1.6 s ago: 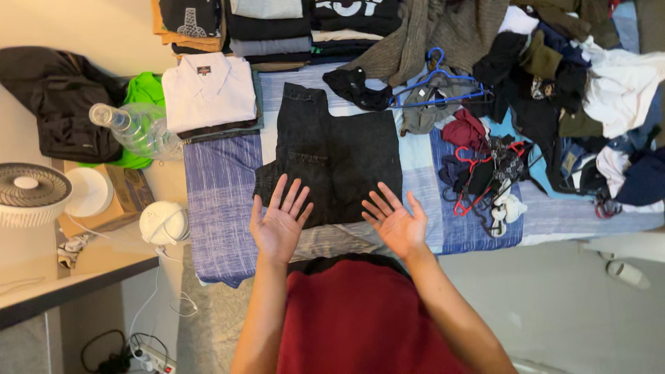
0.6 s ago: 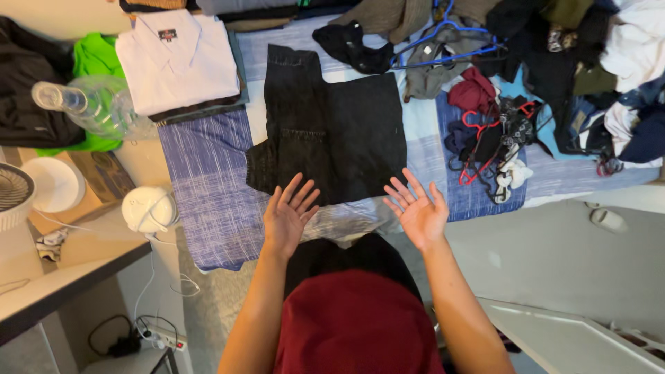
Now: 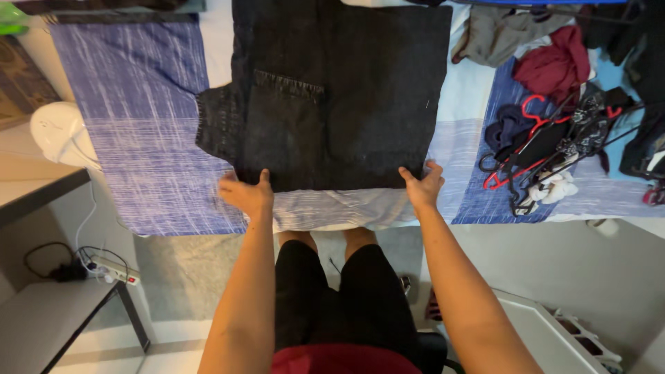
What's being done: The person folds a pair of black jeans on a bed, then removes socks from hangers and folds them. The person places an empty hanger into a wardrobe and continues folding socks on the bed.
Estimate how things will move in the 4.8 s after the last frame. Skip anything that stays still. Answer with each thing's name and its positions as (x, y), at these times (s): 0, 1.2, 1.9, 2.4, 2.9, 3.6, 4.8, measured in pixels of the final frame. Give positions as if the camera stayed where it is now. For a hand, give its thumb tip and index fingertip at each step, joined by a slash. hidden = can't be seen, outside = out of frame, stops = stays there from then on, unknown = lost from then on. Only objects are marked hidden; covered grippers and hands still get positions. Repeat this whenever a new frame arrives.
black denim collared shirt: (330, 104) (323, 109) (323, 105) (313, 122) (318, 152) (322, 153) (323, 147)
left hand: (264, 171)/(230, 176) (299, 101)/(297, 72) outside (280, 138)/(285, 133) (292, 192)/(282, 178) (259, 163)/(246, 169) (318, 134)/(286, 92)
right hand: (401, 168)/(429, 162) (364, 98)/(380, 62) (391, 52)/(399, 36) (402, 96)/(399, 80) (315, 158)/(318, 161) (423, 121)/(419, 122) (423, 122)/(444, 107)

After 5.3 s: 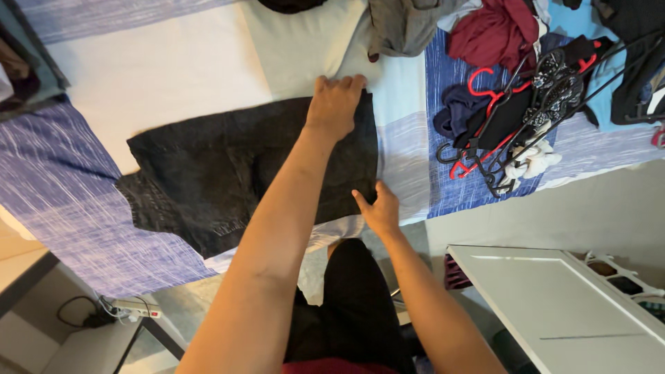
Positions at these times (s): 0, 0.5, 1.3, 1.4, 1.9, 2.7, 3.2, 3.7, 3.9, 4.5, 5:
black denim collared shirt: (255, 168) (235, 184) (256, 174) (259, 172) (233, 174) (230, 171) (231, 176) (224, 170) (224, 171) (241, 175) (243, 179)
left hand: (347, 107)/(360, 87) (252, 139)/(270, 131) (353, 114)/(356, 100) (356, 108)/(359, 94) (330, 116)/(318, 104) (316, 131)/(323, 104) (332, 123)/(317, 106) (303, 112)/(320, 91) (275, 119)/(286, 98) (330, 130)/(333, 124) (326, 129)/(322, 122)
right hand: (353, 192)/(369, 187) (311, 224)/(324, 221) (369, 186)/(384, 184) (365, 187)/(381, 182) (324, 208)/(325, 191) (324, 163)/(354, 128) (359, 136)/(364, 136) (334, 150)/(344, 150) (294, 170)/(305, 157) (343, 192)/(353, 194) (320, 220)/(326, 211)

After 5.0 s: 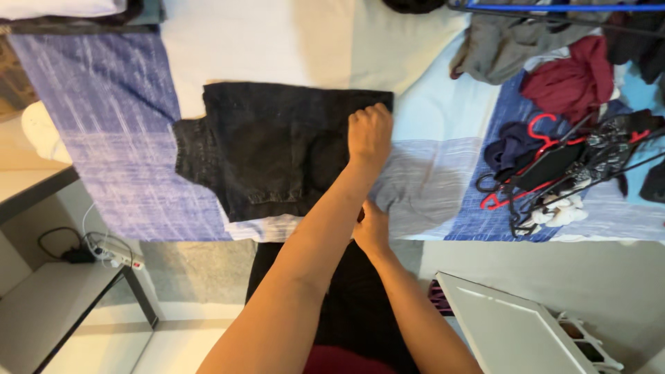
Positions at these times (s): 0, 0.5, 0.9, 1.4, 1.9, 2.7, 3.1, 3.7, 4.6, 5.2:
black denim collared shirt: (286, 151) (267, 148) (242, 158) (256, 149) (249, 154) (244, 143) (251, 138) (254, 142) (318, 134) (324, 142)
left hand: (380, 124)/(379, 117) (239, 119)/(239, 117) (201, 154)/(195, 164) (245, 201)/(239, 201) (231, 206)/(238, 209) (247, 168)/(207, 150) (218, 143)/(200, 140) (224, 161)/(194, 152) (245, 186)/(264, 182) (269, 175)/(254, 175)
right hand: (348, 211)/(356, 204) (251, 218)/(261, 214) (252, 151)/(245, 140) (229, 87)/(230, 80) (200, 100)/(206, 90) (232, 146)/(203, 121) (280, 103)/(300, 69) (294, 146)/(314, 123) (316, 200)/(312, 176) (351, 181)/(370, 170)

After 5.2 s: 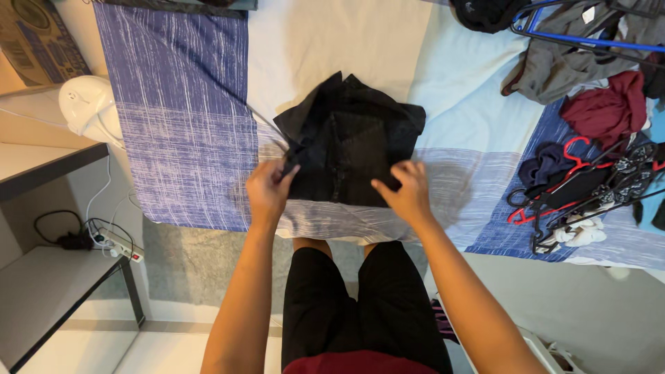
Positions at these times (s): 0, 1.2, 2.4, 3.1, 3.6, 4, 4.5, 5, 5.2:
black denim collared shirt: (351, 143) (361, 92) (353, 96) (345, 114) (349, 121) (350, 119) (349, 84) (352, 28) (354, 30)
left hand: (296, 170)/(282, 169) (299, 58)/(291, 51) (343, 179)/(328, 142) (326, 201)/(317, 161) (330, 207)/(304, 155) (311, 189)/(300, 188) (288, 128)/(297, 133) (293, 53)/(261, 59) (300, 84)/(285, 91)
right hand: (372, 181)/(390, 173) (430, 81)/(438, 68) (386, 173)/(395, 149) (373, 171)/(371, 149) (388, 165)/(402, 142) (388, 185)/(390, 184) (425, 130)/(422, 132) (417, 49)/(446, 52) (411, 78)/(412, 77)

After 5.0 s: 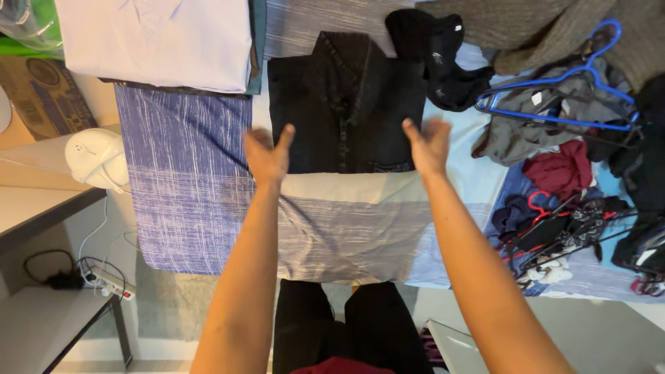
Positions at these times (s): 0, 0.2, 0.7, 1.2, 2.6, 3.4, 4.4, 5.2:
black denim collared shirt: (346, 112) (348, 112) (341, 182) (336, 176) outside (299, 189) stops
black hanger with patterned and white socks: (574, 241) (574, 241) (574, 241) (574, 241) (574, 241) (574, 241) (574, 241) (561, 264)
left hand: (292, 125)/(263, 128) (299, 149)/(284, 153) (291, 189)/(265, 173) (288, 146)/(256, 133) (135, 61)/(101, 26) (208, 178)/(206, 160) (433, 314)/(437, 302) (524, 301)/(513, 289)
right hand: (404, 120)/(430, 120) (400, 144)/(401, 141) (391, 191)/(419, 175) (390, 147)/(410, 135) (230, 38)/(254, 42) (276, 158)/(280, 149) (478, 327)/(481, 316) (561, 279)/(580, 271)

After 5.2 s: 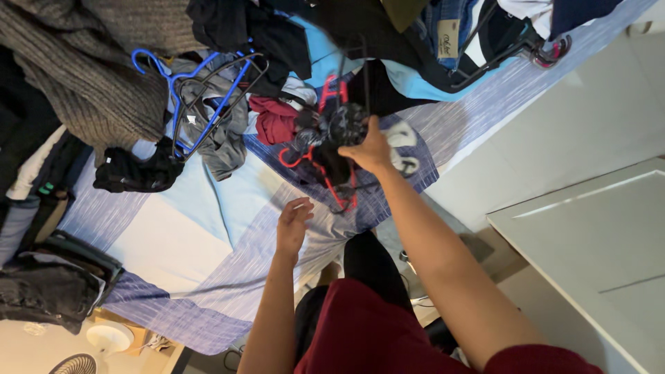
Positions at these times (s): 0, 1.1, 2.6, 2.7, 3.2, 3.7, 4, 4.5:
black hanger with patterned and white socks: (350, 130) (286, 222) (238, 242) (249, 243) (238, 265) (246, 257) (256, 251) (257, 255)
left hand: (306, 207)/(307, 200) (230, 256)/(253, 276) (218, 297)/(224, 278) (227, 298)/(226, 277) (217, 307)/(213, 299) (232, 318)/(219, 293) (239, 297)/(232, 285) (252, 307)/(232, 286)
right hand: (339, 151)/(363, 121) (278, 258)/(274, 228) (246, 291)/(246, 299) (250, 290)/(249, 297) (216, 353)/(191, 359) (237, 314)/(230, 294) (247, 307)/(238, 294) (255, 297)/(243, 288)

